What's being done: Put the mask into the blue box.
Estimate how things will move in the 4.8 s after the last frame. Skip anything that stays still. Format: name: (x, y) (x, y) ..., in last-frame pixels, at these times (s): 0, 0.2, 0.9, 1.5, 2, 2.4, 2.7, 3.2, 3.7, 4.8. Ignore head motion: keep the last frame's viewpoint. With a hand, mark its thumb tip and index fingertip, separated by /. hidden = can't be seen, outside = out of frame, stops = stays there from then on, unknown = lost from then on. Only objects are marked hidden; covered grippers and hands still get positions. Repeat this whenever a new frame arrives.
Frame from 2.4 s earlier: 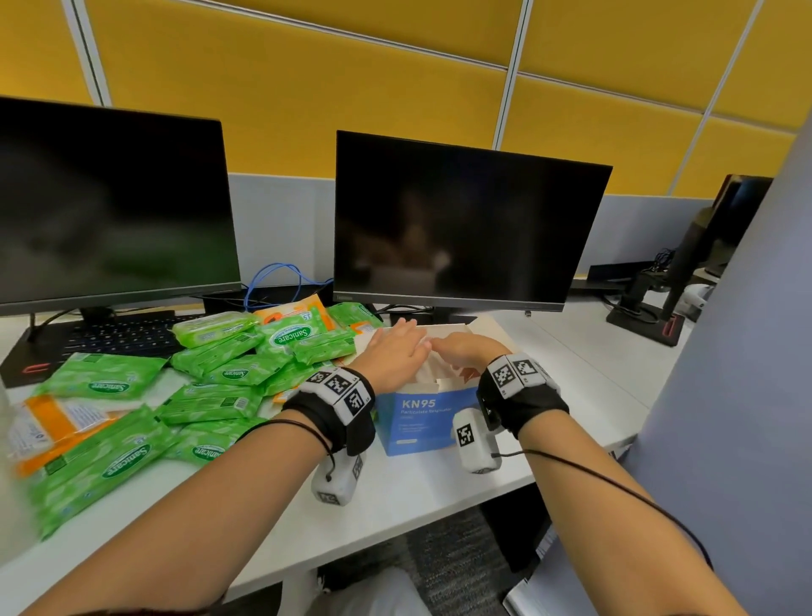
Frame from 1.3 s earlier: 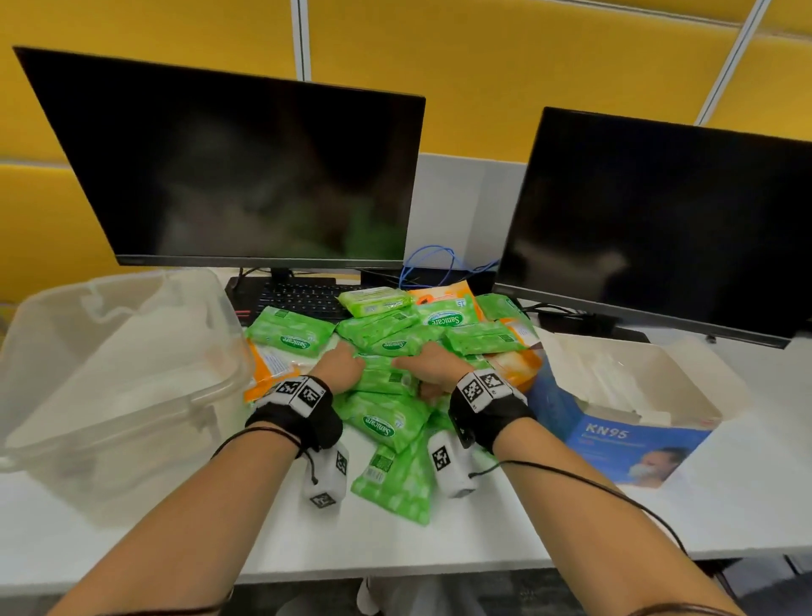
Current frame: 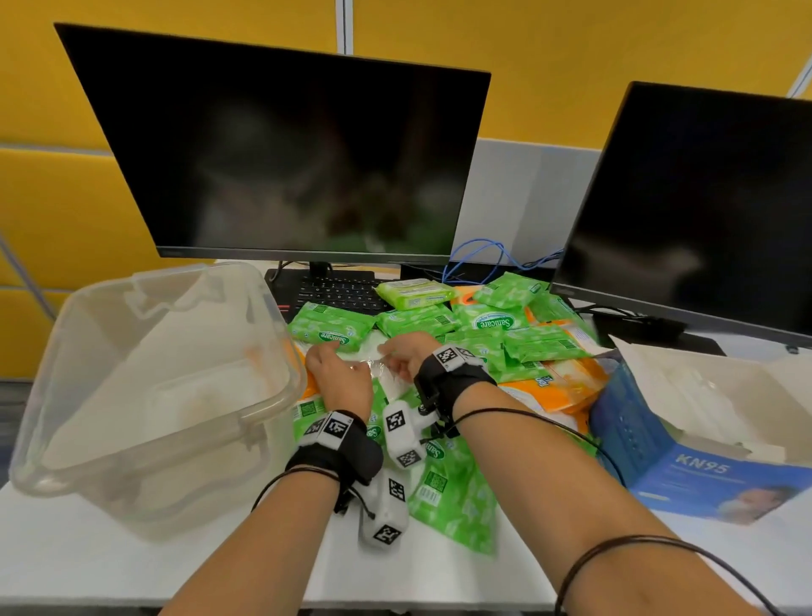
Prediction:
white wrapped mask: (367, 354) (376, 343) (319, 324) (326, 325) (337, 321) (458, 250) (574, 227) (727, 210) (723, 294) (708, 285)
white wrapped mask: hidden (383, 373) (383, 373) (382, 370) (433, 294) (603, 303) (694, 312) (807, 355) outside outside
left hand: (355, 368)/(338, 343) (362, 378)/(356, 343) (327, 334)/(307, 334) (317, 338)/(293, 340) (330, 330)/(315, 331) (450, 280)/(442, 265) (570, 263)/(561, 246) (703, 264)/(691, 233) (708, 324)/(698, 296) (703, 320)/(686, 294)
right hand: (378, 349)/(383, 347) (393, 348)/(397, 343) (388, 378)/(405, 382) (381, 375)/(401, 386) (457, 301)/(457, 299) (621, 270)/(616, 269) (718, 276)/(710, 269) outside outside outside/(799, 367)

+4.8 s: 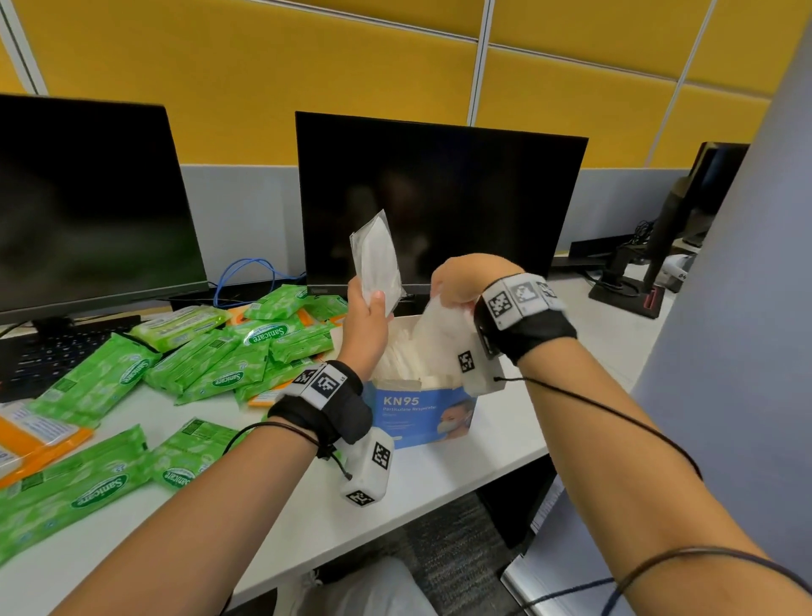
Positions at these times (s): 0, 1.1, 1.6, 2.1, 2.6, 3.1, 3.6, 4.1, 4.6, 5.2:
blue KN95 mask box: (422, 394) (422, 394) (422, 394) (422, 394) (422, 394) (422, 394) (422, 394) (407, 400) (408, 406) (404, 407)
white wrapped mask: (377, 263) (396, 280) (395, 281) (392, 281) (398, 271) (428, 291) (453, 322) (412, 360) hidden hidden
white wrapped mask: (444, 338) (422, 356) hidden hidden hidden hidden hidden hidden hidden hidden
left hand: (377, 289)/(370, 272) (393, 300)/(384, 279) (390, 301)/(384, 280) (390, 300)/(384, 281) (387, 287)/(386, 274) (437, 324)/(426, 338) (416, 341)/(413, 328) (392, 345)/(391, 326) (375, 339)/(391, 332) (353, 339)/(379, 327)
right hand: (445, 302)/(445, 307) (419, 340)/(423, 336) (439, 327)/(444, 332) (439, 329)/(441, 333) (412, 326)/(412, 334) (442, 288)/(439, 290) (450, 300)/(451, 284) (407, 345)/(413, 355) (400, 337)/(403, 347) (375, 367)/(404, 333)

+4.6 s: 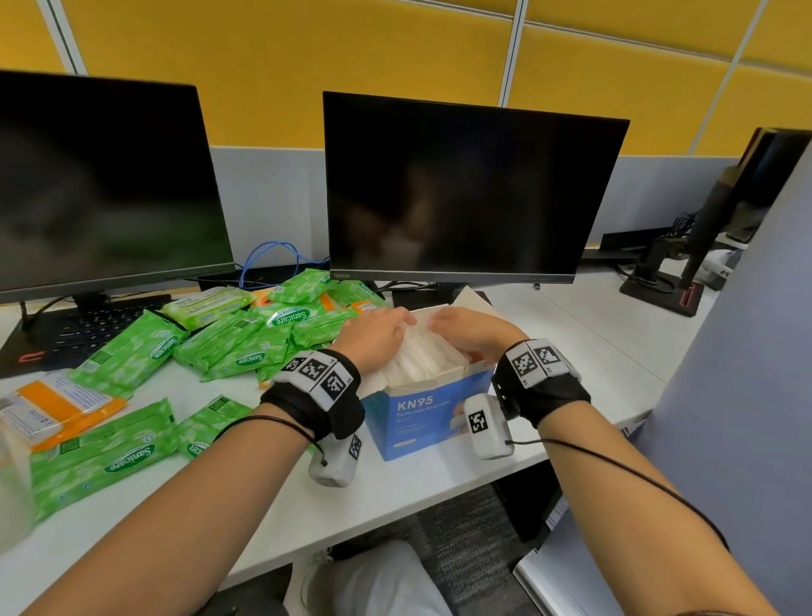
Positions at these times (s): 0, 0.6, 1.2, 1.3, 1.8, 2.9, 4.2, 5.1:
blue KN95 mask box: (428, 394) (423, 395) (419, 392) (423, 391) (421, 389) (443, 381) (470, 362) (470, 362)
orange Tender Love wipes pack: hidden hidden hidden hidden hidden hidden (357, 331) (346, 316)
left hand: (396, 325)/(413, 319) (374, 324)/(401, 314) (394, 328)/(409, 312) (397, 330)/(408, 312) (388, 338)/(407, 309) (389, 311)/(383, 305) (257, 372)/(241, 337) (241, 366)/(226, 336)
right hand: (423, 323)/(424, 334) (396, 353)/(426, 321) (415, 365)/(441, 322) (411, 375)/(440, 329) (432, 361)/(446, 319) (445, 338)/(448, 307) (301, 343)/(298, 311) (346, 332)/(372, 330)

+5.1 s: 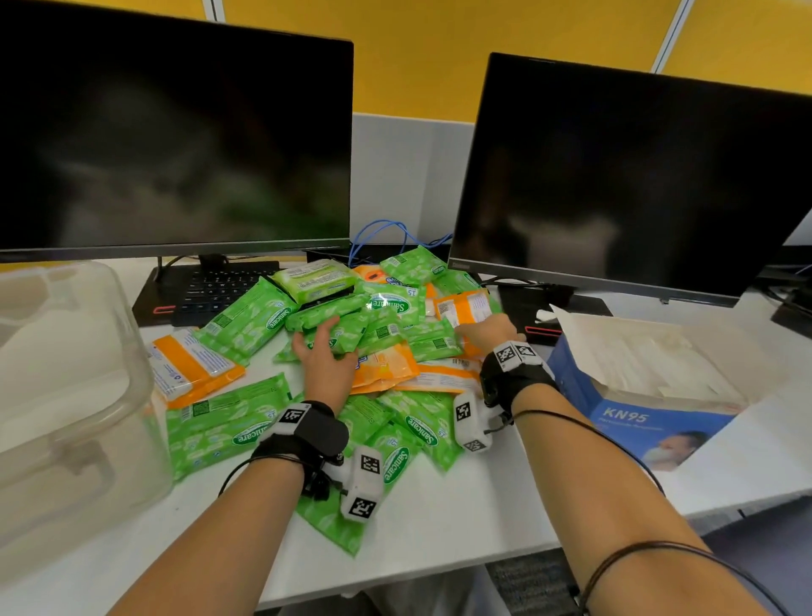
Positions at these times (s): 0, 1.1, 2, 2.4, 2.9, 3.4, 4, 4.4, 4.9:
blue KN95 mask box: (641, 394) (641, 394) (641, 394) (633, 412) (625, 409) (606, 396) (637, 393) stops
white wrapped mask: hidden (465, 338) (668, 257) (637, 339) (624, 365) hidden hidden hidden hidden
orange Tender Love wipes pack: (463, 311) (347, 313) (358, 325) (358, 325) (358, 325) (358, 325) (348, 306) (228, 320) (228, 320)
left hand: (357, 352)/(344, 317) (356, 332)/(325, 323) (551, 329)/(559, 309) (563, 371)/(601, 350) (592, 366)/(601, 349) (563, 349)/(562, 325) (360, 339)/(350, 299) (398, 331)/(375, 302) (398, 367)/(388, 322)
right hand: (459, 328)/(484, 329) (469, 338)/(498, 338) (693, 246)/(721, 214) (659, 320)/(666, 285) (641, 331)/(630, 319) (577, 305)/(571, 274) (407, 340)/(450, 320) (437, 297)/(428, 305) (427, 294)/(424, 298)

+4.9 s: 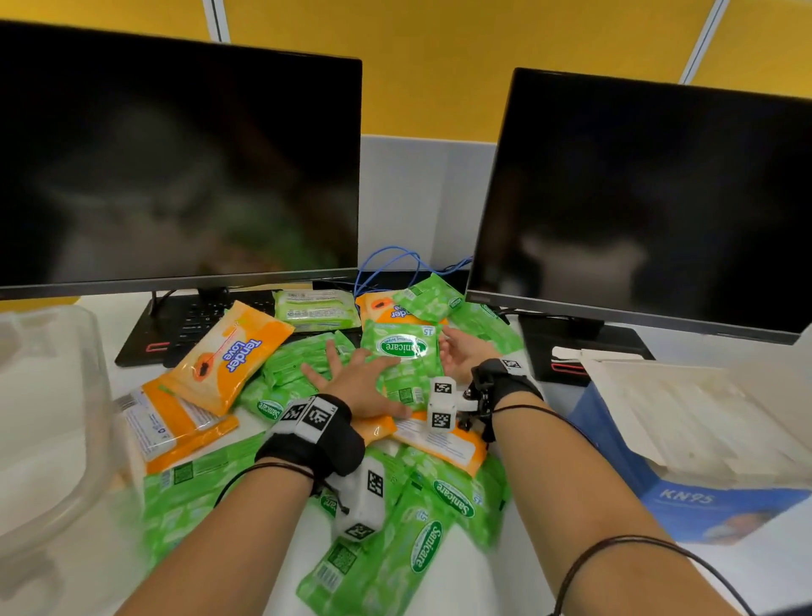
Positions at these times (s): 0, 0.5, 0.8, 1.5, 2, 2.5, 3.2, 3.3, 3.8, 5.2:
blue KN95 mask box: (698, 451) (698, 451) (698, 451) (698, 451) (698, 451) (698, 451) (667, 465) (659, 473) (653, 488) (643, 475)
white wrapped mask: (444, 349) (433, 317) (401, 351) (290, 371) (374, 389) (466, 348) (710, 384) (700, 394) (672, 455) hidden
green Sanicare wipes pack: (383, 552) (383, 552) (383, 552) (383, 552) (397, 520) (458, 519) hidden hidden hidden hidden
left hand: (411, 416)/(400, 361) (415, 381)/(379, 347) (382, 346)/(399, 334) (289, 383)/(268, 388) (381, 408)/(371, 428) (434, 373)/(440, 358) (623, 425)/(608, 392) (618, 428)/(595, 382) (629, 419)/(636, 372) (617, 404)/(625, 412)
right hand: (442, 328)/(440, 333) (458, 311)/(454, 313) (430, 360)/(428, 384) (364, 598)/(337, 487) (417, 579)/(408, 448) (489, 368)/(495, 331) (765, 361)/(785, 300) (746, 370)/(768, 292) (731, 406)/(698, 391) (769, 435)/(740, 444)

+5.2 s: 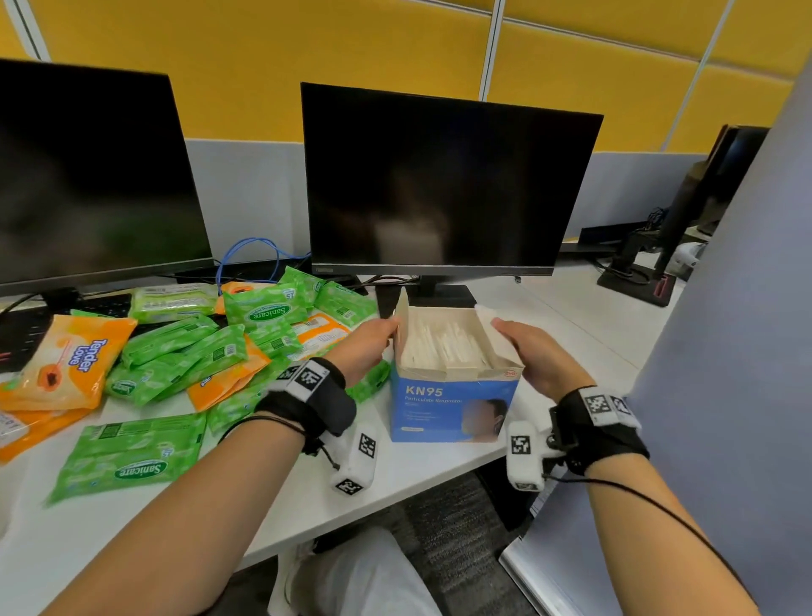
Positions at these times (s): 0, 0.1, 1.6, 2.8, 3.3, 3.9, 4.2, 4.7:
left hand: (402, 321)/(415, 328) (404, 310)/(417, 318) (433, 345)/(451, 336) (440, 357)/(467, 335) (444, 352)/(454, 342) stops
right hand: (494, 323)/(484, 334) (485, 321)/(480, 322) (485, 363)/(483, 356) (526, 350)/(517, 345) (490, 362)/(494, 363) (492, 362)/(491, 359) (486, 356)/(484, 352) (479, 355)/(477, 357)

